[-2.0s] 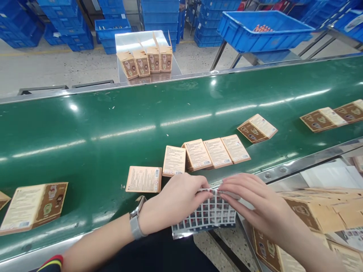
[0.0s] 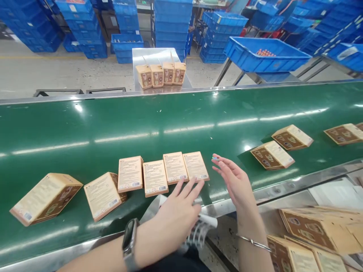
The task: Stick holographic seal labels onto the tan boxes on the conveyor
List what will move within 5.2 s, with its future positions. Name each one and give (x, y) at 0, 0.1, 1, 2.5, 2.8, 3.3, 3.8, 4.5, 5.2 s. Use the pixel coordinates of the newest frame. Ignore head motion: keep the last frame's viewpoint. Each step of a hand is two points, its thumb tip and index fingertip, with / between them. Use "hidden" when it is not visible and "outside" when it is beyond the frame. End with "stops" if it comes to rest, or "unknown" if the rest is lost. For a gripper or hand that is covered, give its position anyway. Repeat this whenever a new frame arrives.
holographic label sheet: (196, 229) (195, 224) (213, 226) (207, 221) (222, 204) (224, 204) (230, 194) (253, 208) (249, 200)
tan printed box: (196, 166) (196, 166) (215, 161) (298, 140) stops
left hand: (197, 216)/(194, 215) (196, 209)/(194, 207) (215, 208)/(212, 200) (215, 204)/(209, 207) (230, 192)/(223, 188) (232, 181)/(232, 175) (239, 179)/(238, 177) (250, 187)/(249, 190) (254, 182)/(251, 187)
right hand: (220, 161)/(216, 158) (216, 161)/(213, 161) (220, 158)/(221, 160) (246, 180)/(243, 184) (235, 145)/(238, 151) (240, 146)/(243, 152) (255, 142)/(263, 136) (266, 184)/(258, 184) (264, 145)/(268, 153)

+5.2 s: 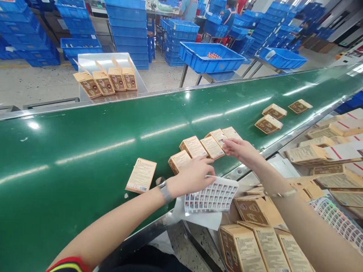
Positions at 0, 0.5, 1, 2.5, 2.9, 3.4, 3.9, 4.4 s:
holographic label sheet: (211, 196) (212, 183) (218, 179) (139, 204) (134, 241) (146, 231) (142, 237) (173, 225)
tan printed box: (212, 147) (212, 147) (212, 147) (163, 154) (201, 167) stops
tan printed box: (193, 147) (193, 147) (193, 147) (149, 163) (182, 179) stops
tan printed box: (180, 161) (180, 161) (180, 161) (124, 168) (15, 228) stops
left hand: (213, 177)/(211, 182) (217, 166)/(215, 168) (223, 161)/(226, 159) (126, 192)/(126, 197) (123, 216)/(126, 222) (140, 212)/(139, 218) (147, 215)/(148, 220) (170, 209)/(166, 209)
right hand: (218, 140)/(223, 146) (225, 140)/(228, 143) (225, 137)/(228, 140) (168, 167)/(155, 141) (139, 202)/(127, 193) (145, 203)/(140, 202) (153, 209)/(146, 213) (176, 154)/(177, 156)

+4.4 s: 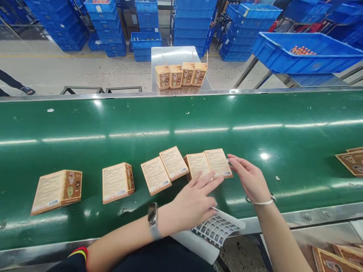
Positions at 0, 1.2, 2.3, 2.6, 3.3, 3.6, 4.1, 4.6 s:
holographic label sheet: (217, 228) (242, 247) (195, 238) (200, 240) (249, 267) (245, 268) (247, 236) (251, 235)
tan printed box: (174, 163) (174, 163) (174, 163) (174, 163) (174, 163) (174, 163) (174, 163) (244, 167)
left hand: (216, 212)/(209, 210) (238, 214)/(233, 212) (204, 226)/(205, 225) (208, 225)/(209, 225) (234, 235)/(229, 233) (228, 229)/(228, 236) (235, 218)/(236, 226) (245, 216)/(245, 223)
right hand: (230, 158)/(227, 161) (245, 212)/(238, 206) (220, 180)/(222, 185) (224, 179)/(226, 185) (241, 231)/(232, 228) (238, 228)/(226, 225) (236, 173)/(234, 175) (239, 169)/(242, 174)

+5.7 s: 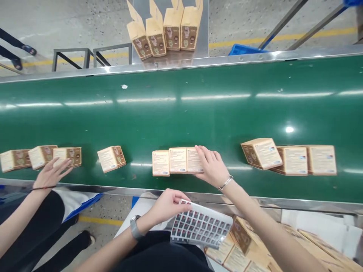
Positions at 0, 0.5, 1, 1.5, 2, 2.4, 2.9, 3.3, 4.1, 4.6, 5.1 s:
holographic label sheet: (201, 225) (194, 210) (196, 199) (203, 198) (216, 195) (208, 205) (214, 207) (236, 199) (247, 202) (217, 227) (205, 198)
tan printed box: (195, 159) (344, 158) stops
tan printed box: (178, 160) (322, 161) stops
tan printed box: (161, 163) (161, 163) (161, 163) (161, 163) (161, 163) (161, 163) (161, 163) (161, 163) (161, 163) (227, 162) (211, 158)
tan printed box: (111, 158) (111, 158) (111, 158) (111, 158) (111, 158) (111, 158) (111, 158) (111, 158) (111, 158) (210, 160) (191, 155)
left hand: (196, 209)/(190, 207) (185, 184)/(179, 198) (185, 178)/(184, 187) (201, 188)/(199, 198) (210, 185)/(203, 194) (208, 186)/(200, 196) (211, 188)/(204, 196) (227, 191)/(229, 198) (242, 191)/(238, 196) (208, 209)/(206, 211) (189, 178)/(188, 174)
right hand: (194, 171)/(195, 146) (189, 184)/(183, 182) (205, 166)/(205, 167) (214, 156)/(215, 158) (230, 158)/(229, 157) (209, 183)/(205, 183) (222, 186)/(219, 187) (239, 156)/(239, 160) (261, 154)/(270, 151) (220, 173)/(218, 148) (222, 155)/(206, 148)

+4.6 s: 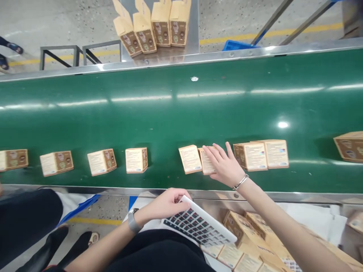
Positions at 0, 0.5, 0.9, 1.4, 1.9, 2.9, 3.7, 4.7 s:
holographic label sheet: (199, 224) (186, 197) (185, 195) (184, 201) (182, 205) (186, 196) (174, 202) (201, 189)
tan printed box: (208, 160) (186, 157) (186, 157) (186, 157) (186, 157) (198, 156) (295, 155) (295, 155)
tan printed box: (190, 159) (165, 154) stops
left hand: (191, 207)/(189, 209) (171, 177)/(171, 173) (186, 183)/(188, 171) (194, 185)/(193, 188) (194, 185)/(192, 191) (198, 188)/(191, 191) (182, 180)/(185, 185) (207, 179)/(210, 182)
right hand: (208, 171)/(203, 145) (201, 153)/(189, 147) (192, 181)/(191, 170) (198, 186)/(199, 189) (202, 186)/(198, 183) (209, 156)/(210, 157) (190, 181)/(186, 181) (220, 147)/(224, 151)

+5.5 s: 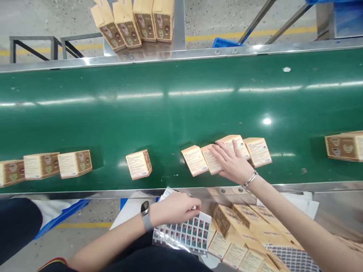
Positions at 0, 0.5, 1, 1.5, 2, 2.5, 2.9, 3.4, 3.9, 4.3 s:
holographic label sheet: (184, 229) (168, 197) (171, 203) (170, 205) (192, 185) (200, 187) (209, 206) (167, 212) (168, 205) (172, 204)
tan printed box: (234, 147) (289, 151) stops
tan printed box: (213, 158) (189, 149) (189, 149) (189, 149) (189, 149) (189, 149) (222, 149) stops
tan printed box: (195, 160) (195, 160) (195, 160) (195, 160) (195, 160) (195, 160) (195, 160) (188, 162) (179, 160) (179, 160)
tan printed box: (139, 164) (139, 164) (139, 164) (139, 164) (139, 164) (139, 164) (139, 164) (171, 163) (162, 160) (162, 160)
left hand: (196, 211)/(194, 215) (171, 183)/(173, 183) (177, 185)/(180, 189) (175, 184)/(178, 188) (193, 180)/(192, 184) (203, 179)/(202, 183) (209, 199)/(210, 201) (173, 203)/(175, 204) (170, 191)/(165, 189) (176, 193)/(174, 199)
right hand: (217, 167)/(206, 149) (182, 177)/(177, 169) (186, 185)/(182, 185) (187, 188)/(179, 189) (207, 145)/(209, 148) (219, 145)/(221, 145) (217, 156)/(224, 130) (189, 171)/(190, 148) (178, 187)/(172, 180) (185, 191)/(182, 194)

